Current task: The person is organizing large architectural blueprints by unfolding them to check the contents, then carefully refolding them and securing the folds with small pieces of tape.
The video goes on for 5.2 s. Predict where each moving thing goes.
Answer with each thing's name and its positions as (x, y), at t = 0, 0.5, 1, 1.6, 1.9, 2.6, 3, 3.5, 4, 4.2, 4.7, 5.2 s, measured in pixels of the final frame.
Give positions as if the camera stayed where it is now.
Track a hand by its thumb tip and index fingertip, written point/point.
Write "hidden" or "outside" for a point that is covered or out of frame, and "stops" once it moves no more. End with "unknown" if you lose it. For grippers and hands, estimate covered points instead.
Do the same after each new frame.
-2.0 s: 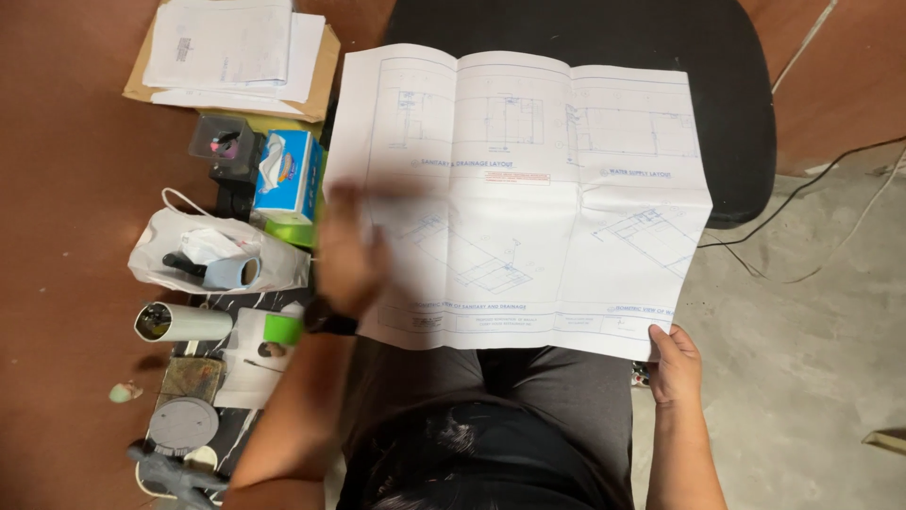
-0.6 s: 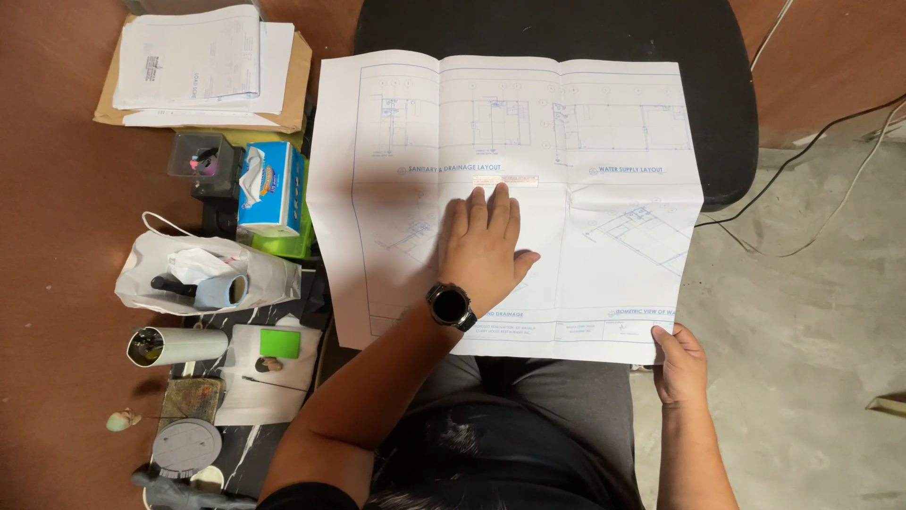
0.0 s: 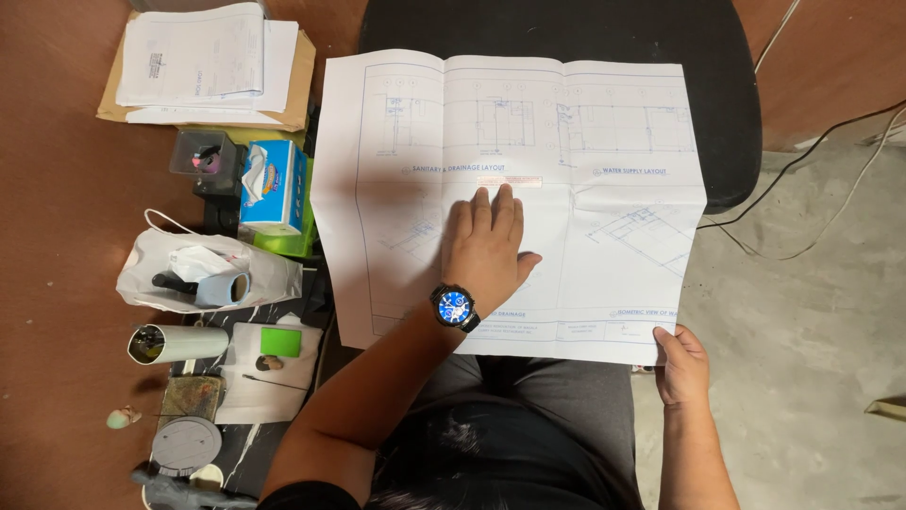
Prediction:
left hand: (542, 257)/(516, 203) (540, 257)/(515, 203) (540, 257)/(516, 203) (540, 256)/(515, 203) (541, 254)/(516, 202) (560, 239)/(536, 177) (542, 258)/(540, 210) (325, 176)/(298, 167) (314, 181)/(316, 170) (301, 181)/(300, 170) stops
right hand: (654, 331)/(654, 331) (653, 331)/(653, 332) (655, 331)/(655, 332) (653, 331)/(654, 332) (654, 331)/(654, 331) (654, 331)/(655, 330) (683, 283)/(684, 283) (674, 227)/(669, 218) (692, 205)/(699, 210) (722, 219)/(732, 217) stops

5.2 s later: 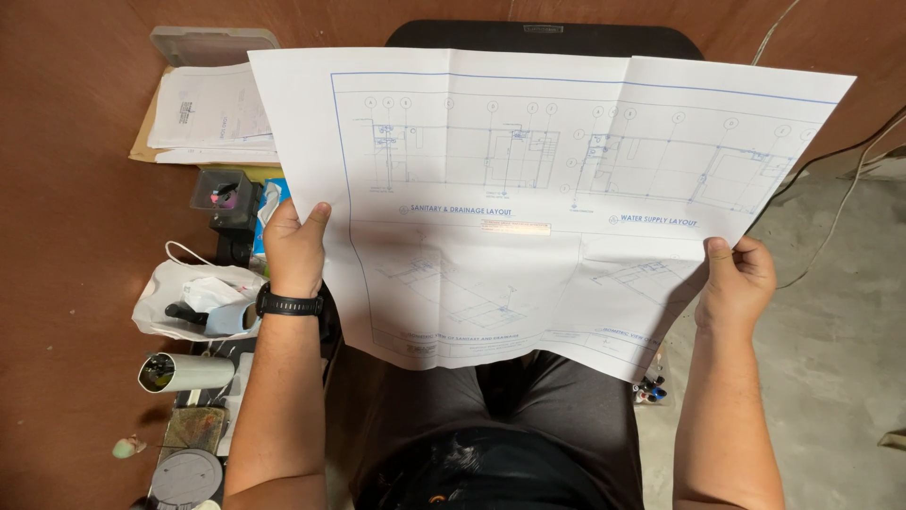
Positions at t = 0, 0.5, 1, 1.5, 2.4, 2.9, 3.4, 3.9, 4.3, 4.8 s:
left hand: (324, 206)/(322, 196) (325, 206)/(322, 194) (325, 206)/(322, 194) (325, 205)/(322, 197) (325, 206)/(322, 198) (325, 207)/(323, 195) (321, 207)/(319, 196) (313, 205)/(312, 189) (354, 213)/(354, 202) (360, 218)/(356, 199)
right hand: (714, 241)/(724, 237) (717, 242)/(724, 239) (716, 241)/(725, 238) (718, 240)/(727, 238) (718, 242)/(726, 240) (718, 242)/(727, 240) (682, 260)/(710, 233) (691, 255)/(707, 234) (690, 233)/(700, 234) (696, 245)/(706, 243)

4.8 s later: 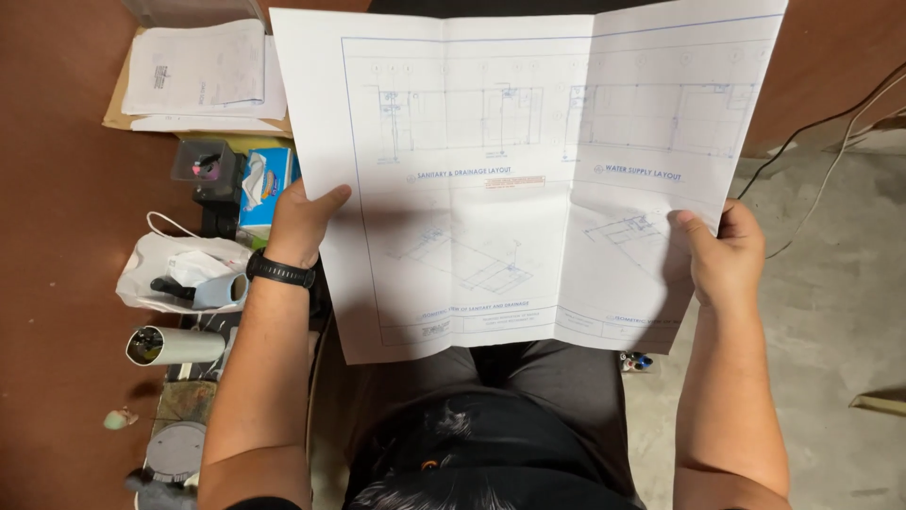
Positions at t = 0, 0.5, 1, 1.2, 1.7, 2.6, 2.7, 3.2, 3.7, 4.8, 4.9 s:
plumbing layout blueprint sheet: (521, 188) (522, 181) (455, 183) (438, 184) (435, 185) (544, 177) (550, 173) (557, 162) (548, 143) stops
left hand: (346, 189)/(342, 170) (344, 183)/(345, 165) (343, 178)/(341, 174) (341, 180)/(338, 175) (344, 179)/(339, 175) (278, 149)/(276, 132) (282, 144)/(283, 132) (285, 129)/(285, 115) (278, 125)/(273, 105) stops
right hand: (687, 216)/(696, 214) (682, 216)/(693, 208) (515, 236)/(530, 204) (549, 211)/(596, 178) (554, 188)/(587, 163) (835, 162)/(841, 163) (838, 154)/(847, 156) stops

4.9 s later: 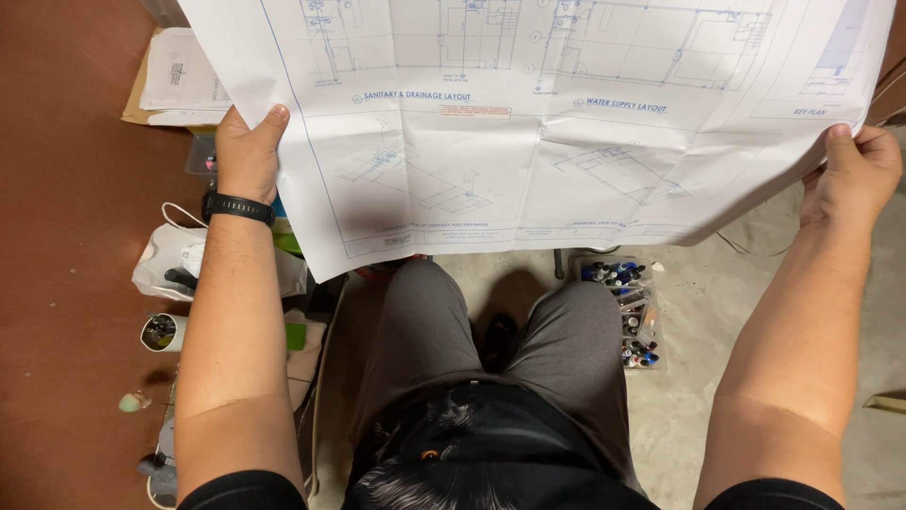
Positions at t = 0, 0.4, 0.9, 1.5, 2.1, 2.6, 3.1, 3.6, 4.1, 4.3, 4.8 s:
plumbing layout blueprint sheet: (544, 119) (542, 120) (538, 119) (534, 116) (534, 115) (521, 122) (515, 156) (512, 104) (516, 107) (512, 98) (510, 95)
left hand: (283, 108)/(275, 88) (279, 107)/(272, 87) (275, 106)/(266, 84) (272, 103)/(263, 80) (272, 103)/(264, 80) (267, 110)/(269, 93) (287, 114)/(296, 113) (259, 59)/(278, 48) (273, 68)/(287, 58) (284, 64)/(283, 63) (303, 212)/(307, 193)
right hand: (839, 127)/(844, 132) (838, 127)/(846, 133) (838, 126)/(847, 131) (839, 122)/(845, 127) (837, 120)/(846, 129) (833, 123)/(844, 122) (786, 127)/(799, 106) (795, 53)/(836, 11) (501, 252)/(495, 236) (514, 232)/(509, 216) (433, 233)/(436, 206)

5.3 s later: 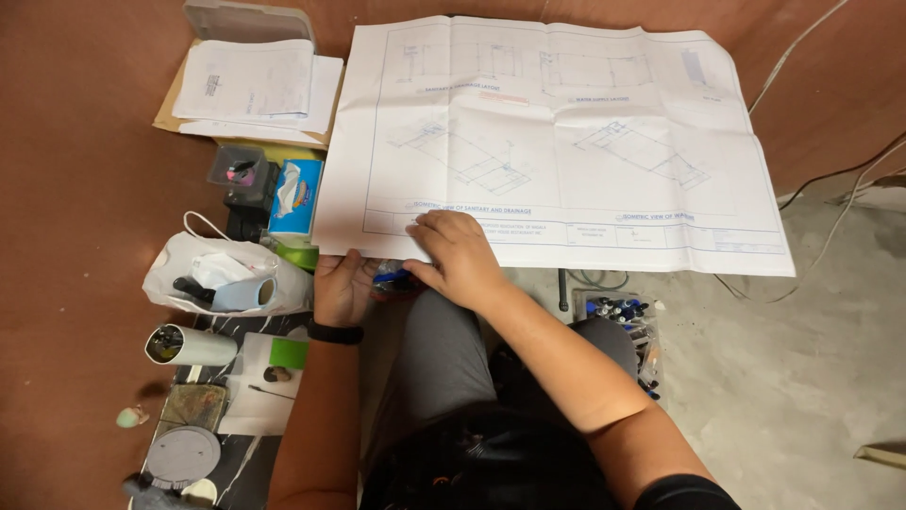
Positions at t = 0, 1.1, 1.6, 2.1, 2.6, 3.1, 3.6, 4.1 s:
plumbing layout blueprint sheet: (552, 142) (583, 128) (614, 107) (651, 82) (695, 52) (680, 92) (637, 119) (568, 140)
left hand: (354, 248)/(347, 224) (390, 226)/(396, 225) (392, 237)/(404, 237) (388, 240)/(395, 237) (405, 257)/(431, 272) (523, 244)/(525, 217) (555, 152)/(530, 132) (534, 164)/(514, 108)
right hand: (405, 262)/(412, 229) (520, 132)/(527, 131) unknown

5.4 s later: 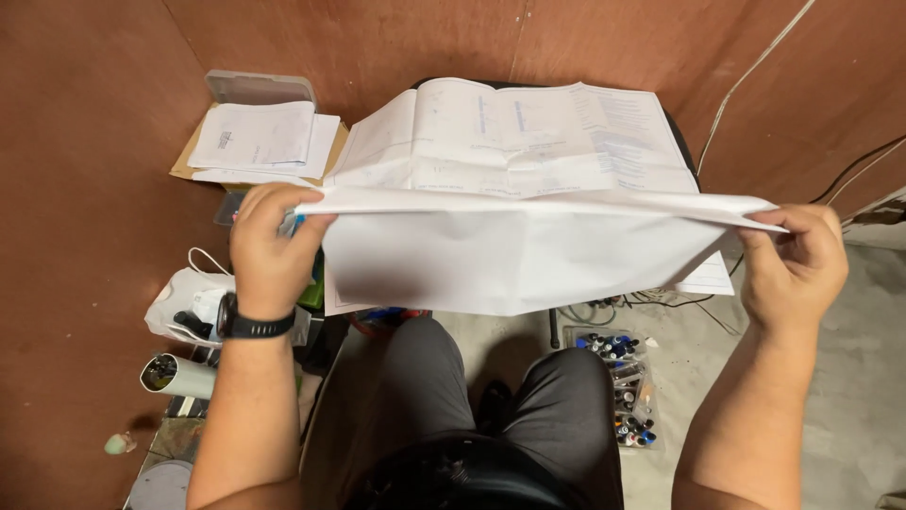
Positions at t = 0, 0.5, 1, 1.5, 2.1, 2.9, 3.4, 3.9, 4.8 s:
plumbing layout blueprint sheet: (531, 241) (612, 198) (522, 184) (521, 305) (203, 178) (238, 112) stops
detail drawings blueprint sheet: (517, 159) (517, 159) (517, 159) (517, 159) (517, 159) (517, 159) (432, 158) (555, 59) (534, 158)
left hand: (332, 209)/(317, 198) (488, 225)/(475, 189) (436, 191)/(444, 163) (450, 331)/(468, 284) (210, 245)/(167, 226) (311, 210)/(305, 200) (230, 105)/(222, 56) (787, 15)/outside (449, 237)/(467, 216)
right hand: (744, 217)/(761, 218) (757, 111)/(787, 100) (617, 279)/(602, 217) (588, 338)/(632, 296) (519, 347)/(513, 343) (510, 328)/(515, 305) (447, 272)/(441, 244) (462, 189)/(470, 172) (565, 243)/(563, 239)

